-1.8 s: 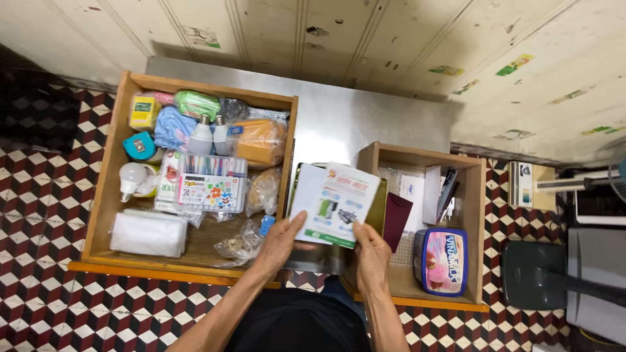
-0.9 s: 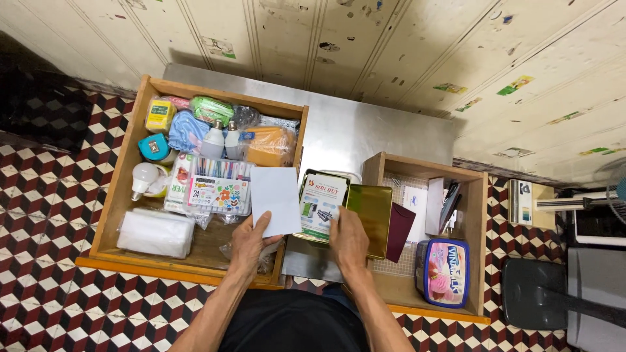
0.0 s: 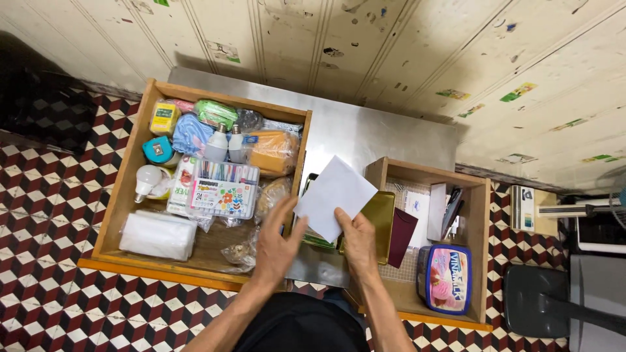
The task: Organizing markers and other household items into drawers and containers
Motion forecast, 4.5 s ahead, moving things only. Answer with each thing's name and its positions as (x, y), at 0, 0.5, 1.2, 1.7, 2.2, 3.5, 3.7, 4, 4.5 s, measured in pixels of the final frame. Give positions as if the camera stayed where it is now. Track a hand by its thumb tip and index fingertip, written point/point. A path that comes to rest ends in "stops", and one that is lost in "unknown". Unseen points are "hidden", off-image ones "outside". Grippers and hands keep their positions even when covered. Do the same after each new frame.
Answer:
plain white paper: (335, 198) (323, 214) (327, 209) (331, 203) (329, 202) (341, 201) stops
maroon lucky money envelope: (401, 237) (401, 237) (401, 237) (401, 237) (396, 236) (320, 211) stops
left hand: (306, 220)/(296, 198) (301, 225)/(301, 228) (326, 227)/(333, 195) (329, 234)/(341, 202) (325, 237)/(338, 207) (310, 209)/(308, 214) (301, 219)/(298, 218) (294, 214)/(291, 204) (298, 221)/(295, 205)
right hand: (339, 210)/(332, 213) (333, 230)/(333, 237) (357, 241)/(356, 237) (402, 258)/(409, 256) (390, 249)/(397, 254) (333, 238)/(334, 232) (331, 233)/(333, 227) (327, 236)/(326, 230) (375, 234)/(386, 223)

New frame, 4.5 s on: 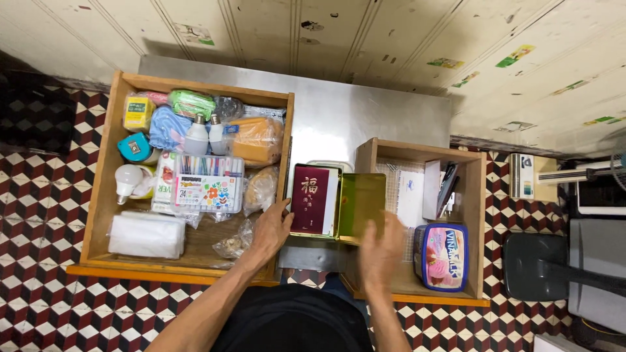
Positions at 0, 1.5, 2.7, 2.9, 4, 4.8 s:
green hinged Liverone tin: (338, 204) (319, 204) (322, 198) (326, 201) (335, 204) (332, 201)
left hand: (293, 216)/(289, 200) (297, 203)/(293, 197) (306, 227)/(292, 218) (307, 228)/(301, 222) (318, 226)/(302, 217) (354, 228)/(303, 201)
right hand: (372, 223)/(382, 212) (319, 218)/(343, 198) (342, 227)/(344, 224) (345, 233)/(341, 230) (390, 222)/(381, 224) (396, 171)/(402, 168)

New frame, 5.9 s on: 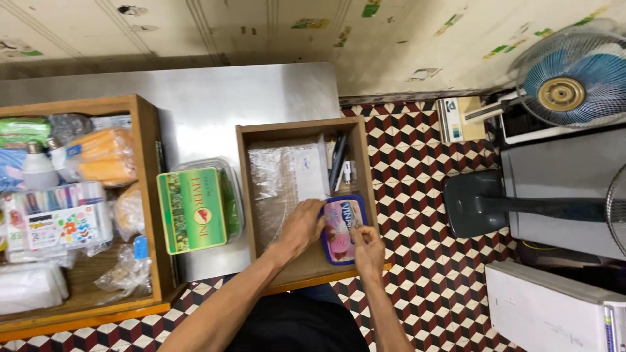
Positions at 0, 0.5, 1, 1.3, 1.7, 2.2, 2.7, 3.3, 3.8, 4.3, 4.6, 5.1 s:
blue Vinamilk ice cream tub: (343, 230) (342, 233) (329, 240) (332, 242) (333, 245) (329, 241) (325, 242) (307, 254) (283, 257) (319, 237) (330, 235) (334, 231)
small metal clip: (357, 226) (357, 234) (336, 210) (335, 209) (324, 213) (326, 201) (334, 213) (253, 180) (212, 127) stops
left hand: (325, 220)/(326, 205) (345, 210)/(345, 193) (314, 221)/(308, 214) (323, 231)/(309, 227) (324, 238)/(310, 237) (304, 224)/(295, 213) (312, 218)/(307, 219) (286, 238)/(284, 233) (173, 257)/(173, 245) (190, 222)/(176, 222) (190, 224)/(178, 224) (188, 225)/(179, 227)
right hand: (351, 233)/(353, 234) (361, 240)/(362, 241) (339, 220)/(341, 220) (342, 214)/(345, 214) (336, 222)/(339, 222) (335, 210)/(338, 213) (333, 222)/(336, 224) (230, 195)/(230, 196) (221, 183)/(218, 183) (285, 252)/(285, 232) (298, 249)/(299, 215) (306, 228)/(325, 196)

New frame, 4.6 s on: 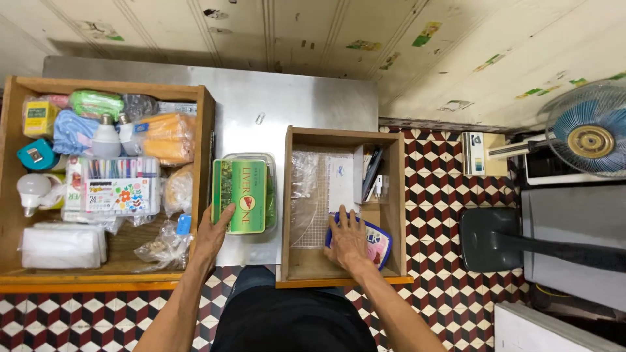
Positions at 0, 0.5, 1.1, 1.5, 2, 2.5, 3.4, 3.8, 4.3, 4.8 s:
green hinged Liverone tin: (240, 196) (235, 195) (235, 198) (235, 201) (234, 206) (324, 198) (379, 234) (373, 231) stops
left hand: (233, 207)/(218, 206) (229, 208)/(217, 209) (235, 207)/(220, 208) (223, 213)/(209, 213) (207, 214)/(198, 211) (284, 212)/(276, 194) (366, 261)/(370, 243) (237, 232)/(227, 222) (221, 231)/(216, 227) (197, 237)/(200, 222)
right hand: (325, 251)/(330, 219) (338, 232)/(360, 204) (344, 246)/(375, 226) (292, 222)/(301, 205) (244, 218)/(254, 210) (327, 220)/(327, 211) (369, 256)/(374, 238) (329, 242)/(329, 227) (244, 250)/(256, 227) (247, 249)/(258, 224)

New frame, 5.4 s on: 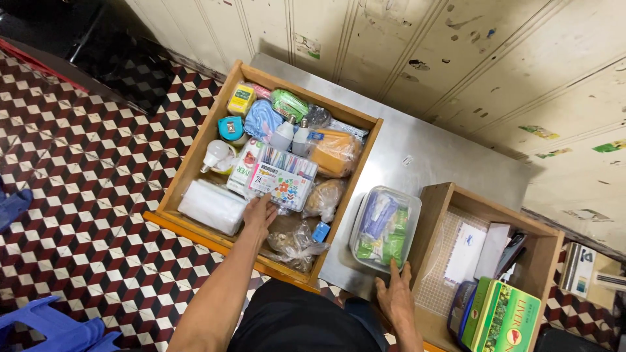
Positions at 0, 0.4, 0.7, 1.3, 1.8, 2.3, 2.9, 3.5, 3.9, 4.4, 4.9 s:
clear case of colored markers: (282, 179) (280, 176) (287, 173) (416, 245) (414, 234) (412, 249) (414, 249) (409, 252) (417, 263) (414, 265) (414, 270)
left hand: (269, 193)/(262, 196) (269, 184)/(268, 188) (282, 179)/(275, 174) (400, 219)/(406, 230) (392, 235)/(386, 224) (387, 239)/(385, 226) (416, 236)/(405, 209) (412, 227)/(401, 211) (415, 235)/(397, 229) (413, 234)/(398, 225) (400, 254)/(388, 251)
right hand: (378, 279)/(394, 260) (377, 279)/(391, 259) (382, 280)/(397, 262) (440, 262)/(449, 253) (438, 263)/(431, 259) (489, 260)/(498, 257) (466, 250)/(462, 248) (461, 255)/(454, 252) (469, 261)/(464, 258) (465, 266)/(464, 263) (466, 278)/(465, 276)

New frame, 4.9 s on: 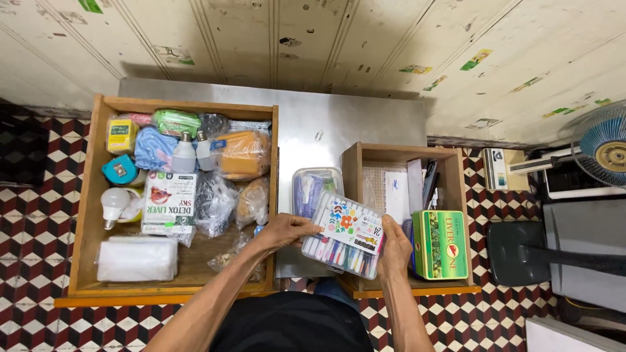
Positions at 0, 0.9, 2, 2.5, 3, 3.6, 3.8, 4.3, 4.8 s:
clear case of colored markers: (344, 235) (325, 211) (300, 205) (305, 208) (320, 198) (345, 224) (360, 229) (378, 206) (370, 184)
left hand: (320, 229)/(313, 230) (293, 203)/(293, 192) (266, 204)/(266, 197) (279, 206)/(274, 199) (319, 223)/(320, 198) (320, 213)/(306, 186) (337, 220)/(327, 214) (353, 213)/(349, 207) (357, 199)/(332, 199)
right hand: (384, 221)/(386, 219) (360, 207)/(365, 205) (344, 194)/(344, 186) (346, 195)/(345, 187) (343, 200)/(332, 186) (373, 223)/(364, 216) (386, 222)/(377, 218) (401, 199)/(410, 190) (394, 176)/(395, 165)

